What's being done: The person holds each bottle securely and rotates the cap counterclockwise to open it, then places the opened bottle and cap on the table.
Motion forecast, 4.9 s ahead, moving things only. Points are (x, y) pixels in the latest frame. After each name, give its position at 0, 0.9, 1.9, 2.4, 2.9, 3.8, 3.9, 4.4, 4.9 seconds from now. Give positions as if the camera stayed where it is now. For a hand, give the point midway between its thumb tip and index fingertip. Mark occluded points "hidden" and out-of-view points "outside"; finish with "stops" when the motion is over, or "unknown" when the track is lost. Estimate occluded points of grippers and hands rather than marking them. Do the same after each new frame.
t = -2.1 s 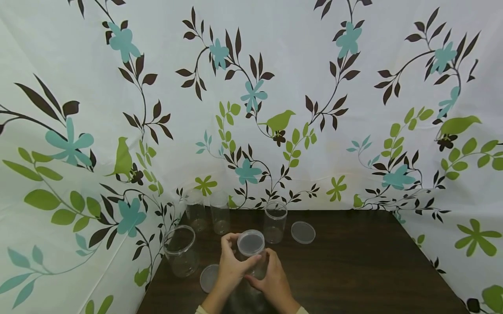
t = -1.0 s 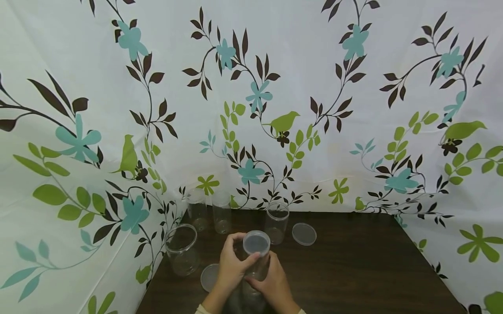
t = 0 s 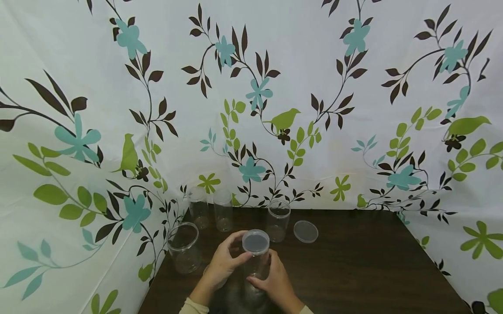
round translucent cap: (255, 242) (259, 237) (260, 237) (257, 238) (253, 245) (254, 246) (251, 251) (253, 248) (252, 245)

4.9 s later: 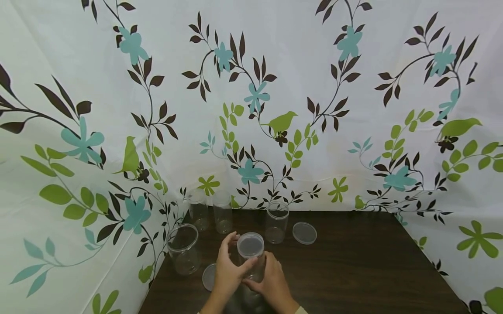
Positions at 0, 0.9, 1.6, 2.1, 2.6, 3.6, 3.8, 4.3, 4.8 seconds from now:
tall clear plastic bottle: (251, 270) (255, 270) (252, 274) (251, 272) (254, 269) (251, 275) (251, 274) (252, 267) (255, 248)
round translucent cap: (251, 245) (255, 243) (252, 247) (250, 247) (254, 244) (251, 250) (248, 246) (228, 242) (216, 257)
left hand: (243, 248) (244, 250) (234, 245) (244, 250) (235, 242) (249, 253) (245, 250) (229, 242) (221, 258)
right hand: (250, 273) (252, 271) (248, 275) (249, 272) (251, 269) (248, 276) (247, 275) (250, 269) (253, 249)

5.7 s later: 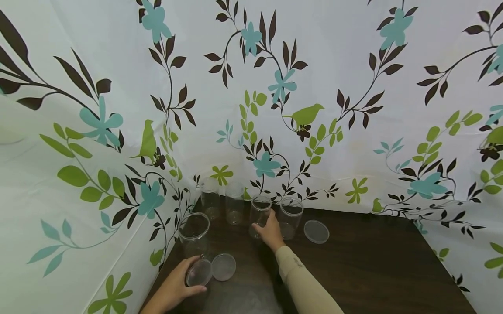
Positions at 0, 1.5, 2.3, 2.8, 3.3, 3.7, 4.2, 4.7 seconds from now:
round translucent cap: (199, 273) (186, 280) (185, 278) (184, 277) (183, 277) (183, 280) (187, 282) (187, 282)
tall clear plastic bottle: (234, 208) (234, 208) (234, 208) (234, 208) (232, 210) (230, 215) (260, 231) (281, 248)
round translucent cap: (234, 189) (234, 189) (234, 189) (234, 189) (231, 192) (229, 196) (264, 209) (286, 223)
left hand: (198, 278) (181, 289) stops
right hand: (258, 219) (256, 237) (232, 216) (234, 205) (231, 206) (230, 210) (260, 224) (280, 241)

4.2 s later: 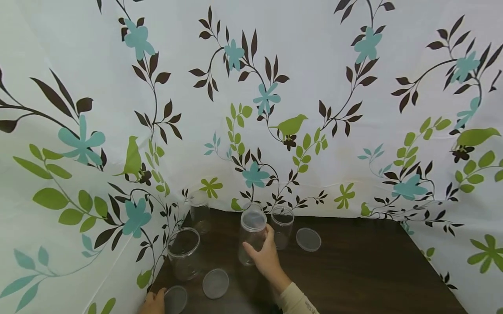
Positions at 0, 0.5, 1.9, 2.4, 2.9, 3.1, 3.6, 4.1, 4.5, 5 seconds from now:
tall clear plastic bottle: (251, 242) (272, 259) (263, 284) (267, 279) (268, 278) (268, 274) (269, 282) (267, 275) (269, 274) (270, 282)
round translucent cap: (253, 220) (275, 233) (262, 259) (267, 253) (268, 252) (269, 249) (271, 254) (269, 249) (271, 248) (273, 255)
right hand: (251, 235) (271, 251) (258, 279) (263, 275) (264, 275) (264, 271) (265, 277) (264, 271) (265, 270) (267, 276)

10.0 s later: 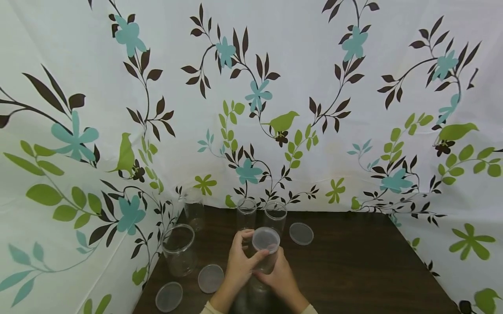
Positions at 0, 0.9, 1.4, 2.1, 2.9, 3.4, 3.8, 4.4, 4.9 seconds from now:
tall clear plastic bottle: (263, 266) (262, 274) (262, 268) (261, 276) (262, 266) (257, 277) (256, 277) (257, 269) (257, 278)
round translucent cap: (266, 240) (264, 247) (265, 241) (264, 248) (265, 239) (260, 248) (259, 250) (259, 243) (259, 251)
left hand: (261, 245) (256, 246) (260, 249) (254, 248) (259, 246) (248, 243) (253, 251) stops
right hand: (260, 263) (257, 269) (261, 264) (255, 274) (260, 263) (253, 274) (252, 272) (253, 267) (252, 273)

